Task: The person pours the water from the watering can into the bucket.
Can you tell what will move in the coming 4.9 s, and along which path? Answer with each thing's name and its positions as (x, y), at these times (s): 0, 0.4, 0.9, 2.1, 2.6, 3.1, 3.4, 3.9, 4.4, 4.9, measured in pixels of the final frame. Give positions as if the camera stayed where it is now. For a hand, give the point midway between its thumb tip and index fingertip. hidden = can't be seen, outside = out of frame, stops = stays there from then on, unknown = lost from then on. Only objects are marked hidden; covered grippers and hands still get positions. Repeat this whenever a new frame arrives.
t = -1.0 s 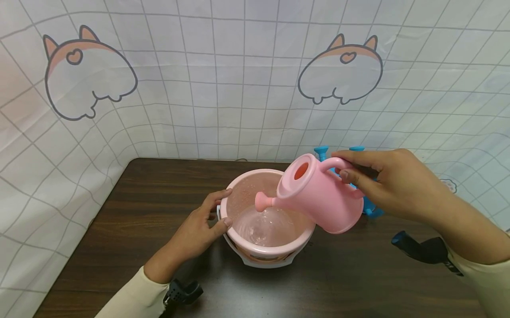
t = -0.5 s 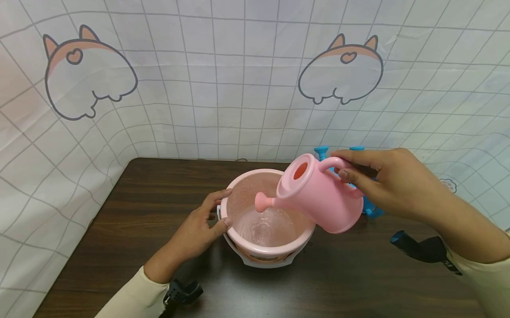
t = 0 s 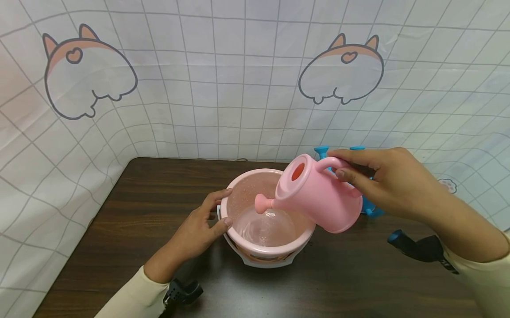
pink watering can: (320, 194) (318, 194) (316, 193) (314, 190) (312, 189) (309, 190) (309, 189) (310, 189) (319, 185) (333, 188)
right hand: (328, 167) (325, 166) (321, 164) (308, 160) (300, 158) (295, 160) (294, 159) (296, 159) (319, 156) (353, 162)

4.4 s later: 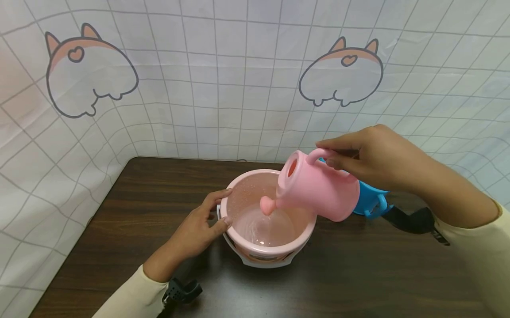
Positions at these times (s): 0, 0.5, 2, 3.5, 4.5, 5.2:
pink watering can: (318, 186) (332, 190) (359, 195) (331, 164) (412, 139) (434, 154)
right hand: (318, 158) (352, 164) (388, 202) (350, 181) (425, 160) (443, 173)

